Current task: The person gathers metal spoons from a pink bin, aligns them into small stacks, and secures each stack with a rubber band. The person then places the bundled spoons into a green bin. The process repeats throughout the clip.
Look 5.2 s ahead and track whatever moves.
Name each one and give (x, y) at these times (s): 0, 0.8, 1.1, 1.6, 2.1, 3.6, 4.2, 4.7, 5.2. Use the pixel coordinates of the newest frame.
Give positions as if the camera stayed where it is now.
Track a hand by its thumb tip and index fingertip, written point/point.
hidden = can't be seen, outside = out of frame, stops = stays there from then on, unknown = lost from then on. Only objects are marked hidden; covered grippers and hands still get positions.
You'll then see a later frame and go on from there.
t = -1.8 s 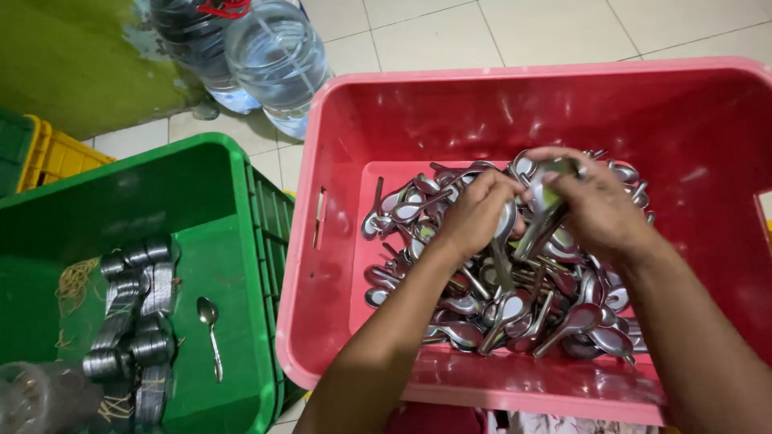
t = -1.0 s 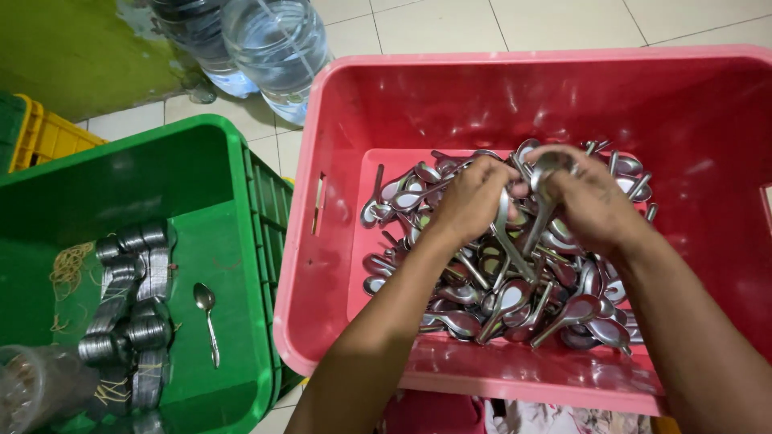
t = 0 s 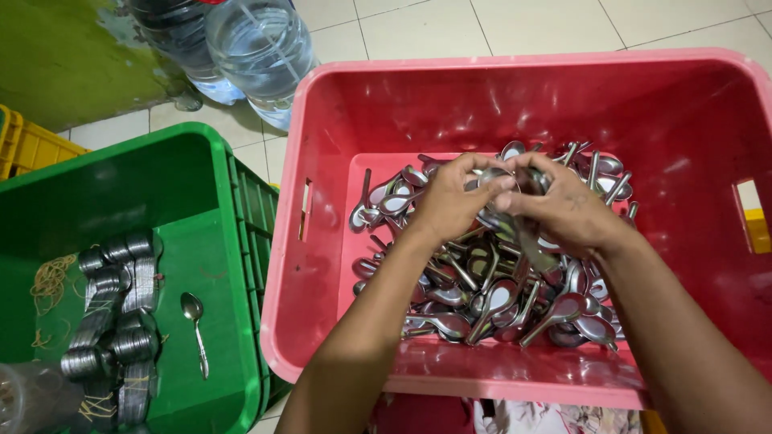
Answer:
stack of metal spoons: (523, 215) (520, 210) (535, 208) (539, 205) (560, 182) (563, 185) (542, 176) (568, 175) (569, 177)
left hand: (504, 184)/(501, 165) (456, 129)/(462, 149) (401, 211)/(402, 205) (388, 215)/(389, 212) (486, 194)/(475, 193) (473, 258)/(450, 256) (527, 234)/(517, 225) (397, 235)/(390, 231) (406, 209)/(408, 218)
right hand: (498, 210)/(503, 177) (511, 190)/(496, 165) (519, 186)/(499, 176) (517, 186)/(499, 175) (526, 156)/(542, 146) (538, 161)/(539, 145) (521, 162)/(534, 144) (560, 149)/(564, 129) (549, 153)/(552, 135)

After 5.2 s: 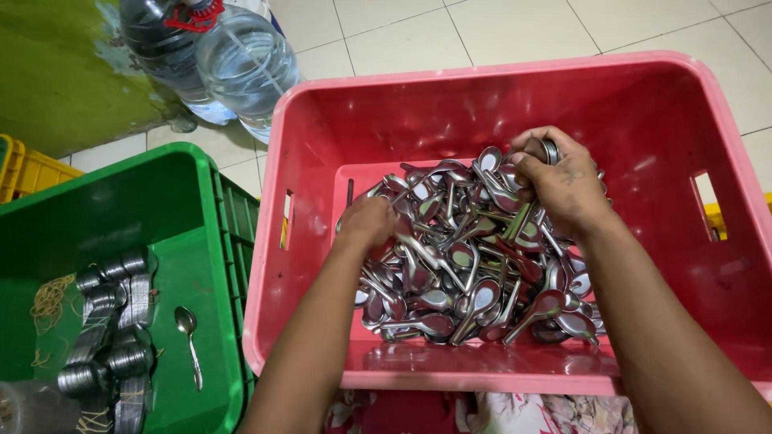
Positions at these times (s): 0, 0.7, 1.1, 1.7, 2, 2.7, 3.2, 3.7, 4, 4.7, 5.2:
stack of metal spoons: (533, 181) (493, 213) (508, 202) (517, 194) (510, 190) (549, 164) (495, 192) (472, 201) (468, 195) (533, 157) (494, 187)
left hand: (388, 218)/(391, 226) (453, 183)/(454, 175) (414, 239)/(420, 229) (397, 244)/(392, 237) (431, 188)/(426, 192) (453, 238)/(430, 226) (425, 208)/(420, 208) (459, 163)/(450, 162) (453, 171)/(458, 191) (472, 170)/(476, 188) (467, 201)/(466, 202)
right hand: (513, 158)/(516, 142) (475, 203)/(471, 186) (493, 179)/(481, 160) (486, 190)/(485, 168) (476, 181)/(492, 157) (527, 134)/(547, 111) (475, 212)/(473, 180) (449, 183)/(453, 169) (452, 191)/(458, 154) (533, 138)/(538, 107) (481, 162)/(485, 146)

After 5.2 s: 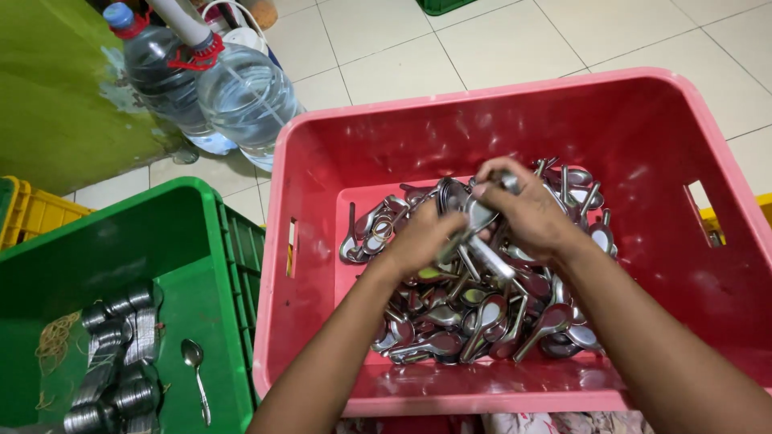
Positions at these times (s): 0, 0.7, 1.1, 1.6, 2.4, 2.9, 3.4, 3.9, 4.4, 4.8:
stack of metal spoons: (489, 211) (483, 221) (530, 192) (492, 204) (520, 191) (484, 232) (488, 228) (507, 212) (761, 180) (695, 180)
left hand: (464, 225)/(463, 226) (453, 186)/(464, 226) (451, 202)/(458, 219) (451, 189)/(460, 205) (449, 194)/(455, 209) (449, 194)/(460, 219) (454, 190)/(474, 193) (452, 203)/(451, 209) (417, 258)/(413, 258) (403, 196)/(418, 210)
right hand: (475, 188)/(478, 173) (453, 216)/(463, 187) (526, 166)/(533, 143) (478, 177)/(482, 156) (517, 158)/(520, 142) (457, 220)/(460, 198) (464, 219)/(470, 185) (509, 195)/(495, 149) outside (751, 141)/(754, 146)

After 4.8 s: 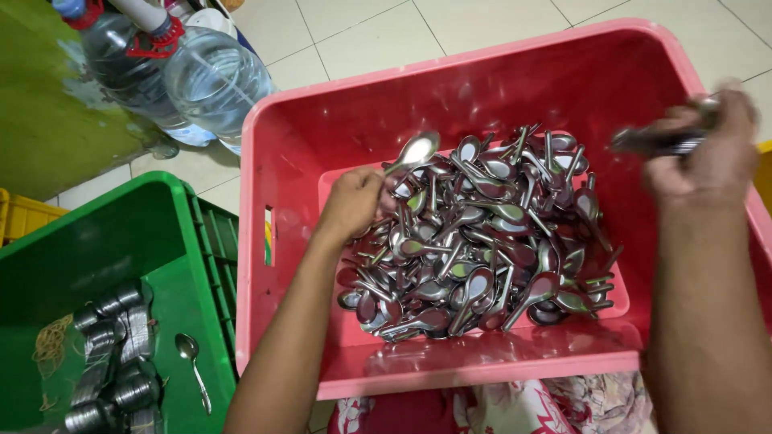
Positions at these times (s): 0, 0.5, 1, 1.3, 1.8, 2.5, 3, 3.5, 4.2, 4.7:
stack of metal spoons: (675, 135) (502, 169) (525, 166) (529, 164) (499, 173) (546, 149) (544, 151) (543, 149) (550, 150) (530, 165)
left hand: (377, 174)/(393, 188) (458, 210)/(465, 235) (388, 224)/(392, 206) (385, 228)/(380, 212) (437, 209)/(438, 207) (469, 196)/(471, 199) (455, 155)/(469, 168) (439, 205)/(432, 212) (448, 143)/(450, 184) (450, 200)/(436, 223)
right hand: (732, 88)/(735, 93) (473, 150)/(499, 120) (528, 132)/(529, 103) (508, 132)/(514, 115) (468, 146)/(492, 127) (523, 107)/(550, 91) (539, 120)/(558, 87) (516, 126)/(530, 107) (544, 108)/(544, 87) (528, 133)/(517, 103)

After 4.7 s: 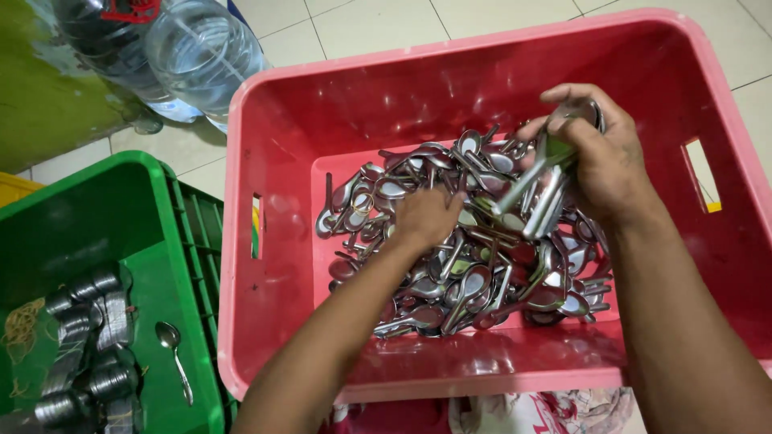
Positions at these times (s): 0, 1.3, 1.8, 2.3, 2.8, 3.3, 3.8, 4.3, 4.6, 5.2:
stack of metal spoons: (555, 163) (540, 187) (539, 179) (560, 149) (534, 163) (502, 179) (490, 193) (505, 184) (514, 177) (502, 184)
left hand: (460, 193)/(443, 216) (466, 171)/(463, 161) (435, 190)/(433, 187) (498, 191)/(498, 205) (483, 195)/(482, 217) (501, 213)/(475, 203) (477, 199)/(468, 205) (448, 194)/(437, 196) (418, 212)/(408, 219) (462, 202)/(460, 216)
right hand: (556, 129)/(547, 94) (504, 180)/(489, 156) (522, 171)/(515, 136) (609, 97)/(563, 87) (521, 151)/(525, 124) (471, 170)/(480, 147) (469, 169)/(481, 148) (477, 159)/(492, 146) (493, 161)/(507, 144) (476, 162)/(495, 144)

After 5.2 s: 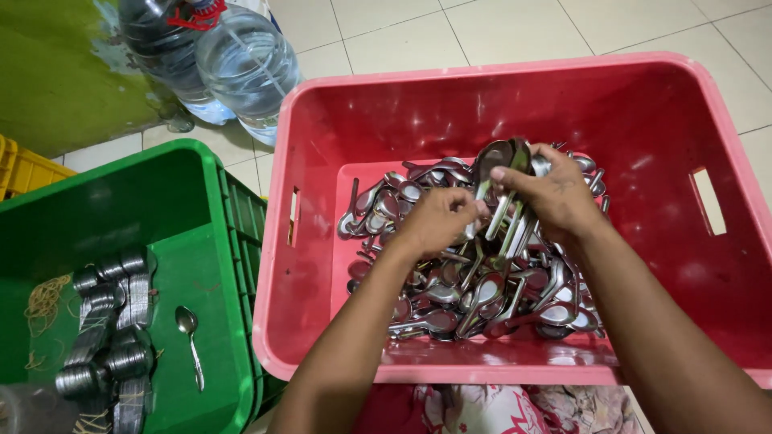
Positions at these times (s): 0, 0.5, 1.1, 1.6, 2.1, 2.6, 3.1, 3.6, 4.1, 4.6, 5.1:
stack of metal spoons: (516, 195) (518, 204) (508, 206) (523, 196) (490, 225) (114, 356) outside (0, 413) outside (26, 422) (191, 279)
yellow rubber band: hidden hidden hidden hidden hidden hidden hidden hidden hidden outside (434, 260)
left hand: (479, 208)/(475, 222) (486, 205)/(483, 218) (481, 193)/(476, 184) (456, 181)/(438, 173) (491, 265)/(489, 290) (119, 375)/(138, 349) outside outside outside outside (177, 309)/(194, 297)
right hand: (494, 173)/(512, 159) (493, 174)/(507, 162) (486, 198)/(489, 168) (511, 172)/(516, 145) (476, 201)/(485, 174) (221, 321)/(206, 305) (63, 366)/(68, 357) (62, 321)/(76, 322) (76, 328)/(87, 326) outside (424, 273)/(456, 282)

